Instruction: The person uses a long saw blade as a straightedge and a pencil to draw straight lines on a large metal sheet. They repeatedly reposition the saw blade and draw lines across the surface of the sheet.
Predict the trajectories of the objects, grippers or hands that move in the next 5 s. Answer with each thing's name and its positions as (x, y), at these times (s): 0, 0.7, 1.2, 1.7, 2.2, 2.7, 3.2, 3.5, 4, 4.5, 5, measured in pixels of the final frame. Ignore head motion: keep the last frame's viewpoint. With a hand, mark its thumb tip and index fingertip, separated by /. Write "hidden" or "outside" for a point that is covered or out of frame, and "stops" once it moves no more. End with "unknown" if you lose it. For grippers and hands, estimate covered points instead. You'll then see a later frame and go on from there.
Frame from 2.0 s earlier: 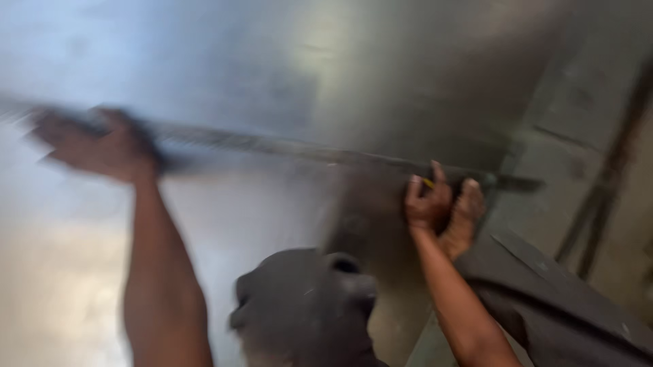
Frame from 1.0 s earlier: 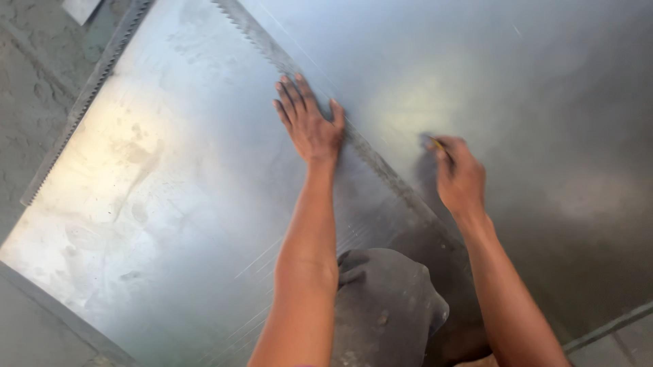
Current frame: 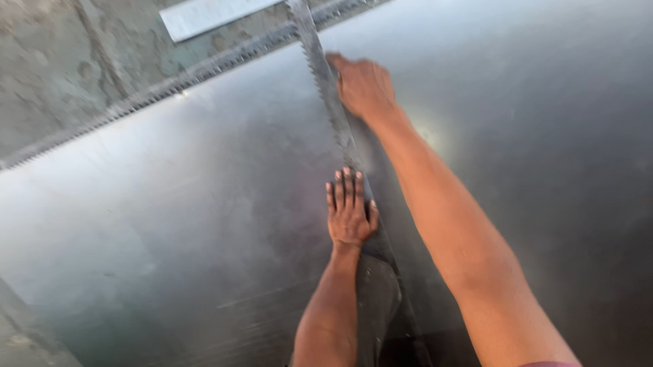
long steel saw blade: (375, 219) (384, 252) (368, 240) (370, 265) (374, 263) (374, 263) (370, 270) (369, 271) (373, 271) (383, 271) (383, 255)
short yellow pencil: (335, 69) (409, 287) outside outside outside outside outside outside outside (461, 360) (374, 112)
left hand: (371, 203)/(356, 173) (368, 191)/(354, 163) (356, 177)/(340, 158) (343, 178)/(323, 156) (357, 191)/(338, 165) (359, 192)/(337, 165) (353, 182)/(336, 182) (347, 182)/(331, 189) (352, 190)/(331, 169) (369, 207)/(347, 178) (380, 219)/(359, 190)
right hand: (343, 77)/(331, 55) (417, 304)/(408, 281) outside outside outside outside outside outside outside (456, 355)/(464, 353) (382, 126)/(383, 111)

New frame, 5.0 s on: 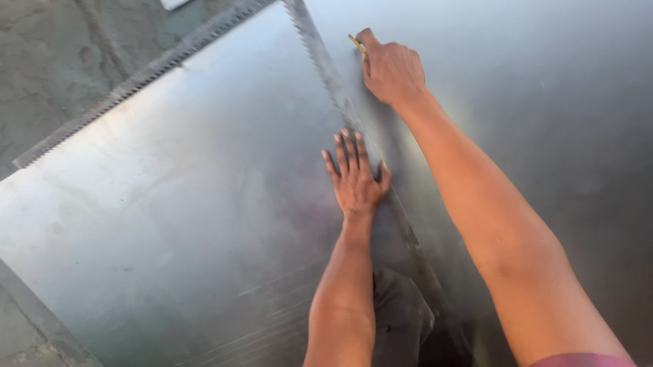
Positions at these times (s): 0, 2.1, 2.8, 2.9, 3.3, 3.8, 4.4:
long steel saw blade: (390, 199) (371, 213) (313, 251) (310, 251) (314, 254) (305, 268) (314, 258)
short yellow pencil: (357, 44) (463, 365) hidden hidden hidden outside outside
left hand: (381, 163)/(355, 133) (352, 133)/(326, 118) (291, 204)/(264, 178) (292, 202)/(265, 177) (291, 201)/(263, 173) (266, 188)/(243, 158) (284, 202)/(252, 172)
right hand: (367, 57)/(366, 41) outside/(465, 366) outside/(410, 366) outside outside outside outside

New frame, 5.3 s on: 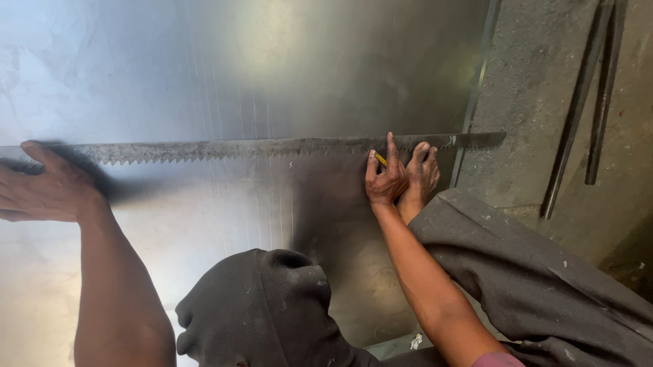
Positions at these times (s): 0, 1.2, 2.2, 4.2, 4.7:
long steel saw blade: (189, 151) (143, 146) (92, 149) (193, 147) (188, 161)
short yellow pencil: (381, 160) (88, 67) outside (441, 130) (380, 167)
left hand: (25, 143)/outside (58, 129)/outside (78, 138)/(20, 143) (34, 145)/(40, 165) (41, 154)/outside
right hand: (373, 153)/(391, 134) (97, 67)/(81, 64) outside (447, 138)/(445, 128) (370, 168)/(389, 146)

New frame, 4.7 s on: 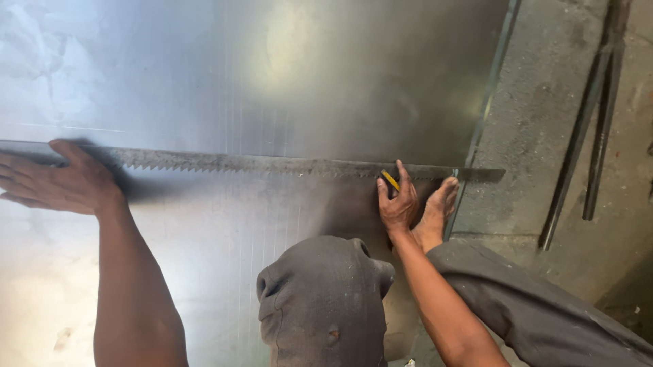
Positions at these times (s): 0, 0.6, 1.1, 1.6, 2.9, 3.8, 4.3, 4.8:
long steel saw blade: (199, 162) (200, 152) (198, 156) (205, 171) (200, 163) (135, 149) (134, 151) (172, 149)
short yellow pencil: (390, 180) (399, 171) (400, 173) (399, 188) (398, 169) outside outside (284, 133)
left hand: (54, 147)/outside (67, 134)/outside (67, 135)/outside (46, 154)/(30, 172) (79, 147)/(15, 158) (114, 134)/(57, 139) (118, 139)/(67, 138) (89, 137)/(31, 138)
right hand: (380, 181)/(400, 160) (384, 174)/(404, 158) (385, 173)/(407, 159) (387, 189)/(407, 172) (397, 166)/(406, 158) outside (22, 115)/outside (311, 131)/(275, 130)

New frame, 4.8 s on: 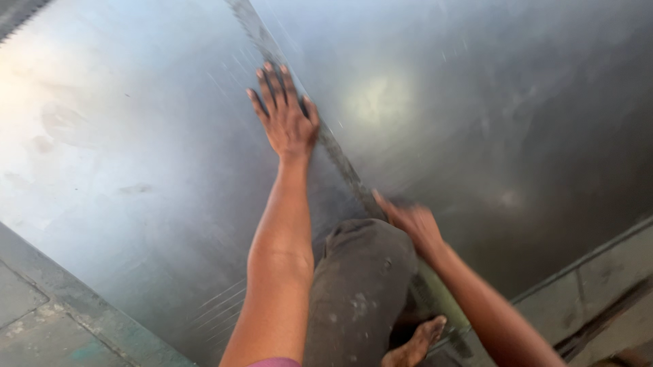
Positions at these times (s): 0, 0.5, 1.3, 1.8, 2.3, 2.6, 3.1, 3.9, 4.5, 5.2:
long steel saw blade: (335, 153) (325, 162) (330, 173) (327, 170) (333, 171) (324, 168) (325, 182) (339, 173) (329, 142) (333, 150)
short yellow pencil: (381, 202) (411, 270) (402, 302) (400, 300) (408, 297) (404, 300) (408, 306) (378, 97) outside (269, 22)
left hand: (304, 99)/(281, 68) (281, 84)/(258, 61) (274, 69)/(238, 41) (274, 75)/(243, 38) (288, 86)/(257, 51) (274, 81)/(246, 51) (244, 69)/(224, 61) (307, 109)/(274, 74) (309, 112)/(291, 82) (307, 110)/(290, 77)
right hand: (396, 217)/(380, 195) (428, 290)/(412, 264) (398, 291)/(417, 290) (395, 291)/(415, 292) (401, 289)/(414, 293) (398, 291)/(414, 290) (404, 297)/(422, 298) (388, 107)/(386, 93) outside (275, 38)/(281, 20)

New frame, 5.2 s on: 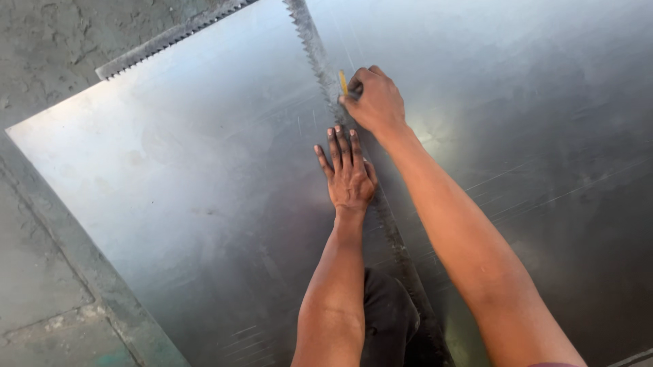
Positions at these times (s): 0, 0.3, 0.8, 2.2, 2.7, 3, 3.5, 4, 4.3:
long steel saw blade: (380, 202) (373, 196) (374, 196) (366, 229) (364, 230) (362, 231) (360, 233) (364, 234) (366, 229)
short yellow pencil: (344, 85) (330, 50) outside hidden (427, 355) outside outside outside outside
left hand: (360, 161)/(350, 131) (360, 163)/(351, 133) (362, 166)/(352, 135) (316, 126)/(312, 116) unknown
right hand: (346, 98)/(354, 84) (345, 89)/(353, 86) outside outside outside/(433, 358) outside (412, 360)/(430, 366) (418, 361)/(431, 364) (421, 365)/outside

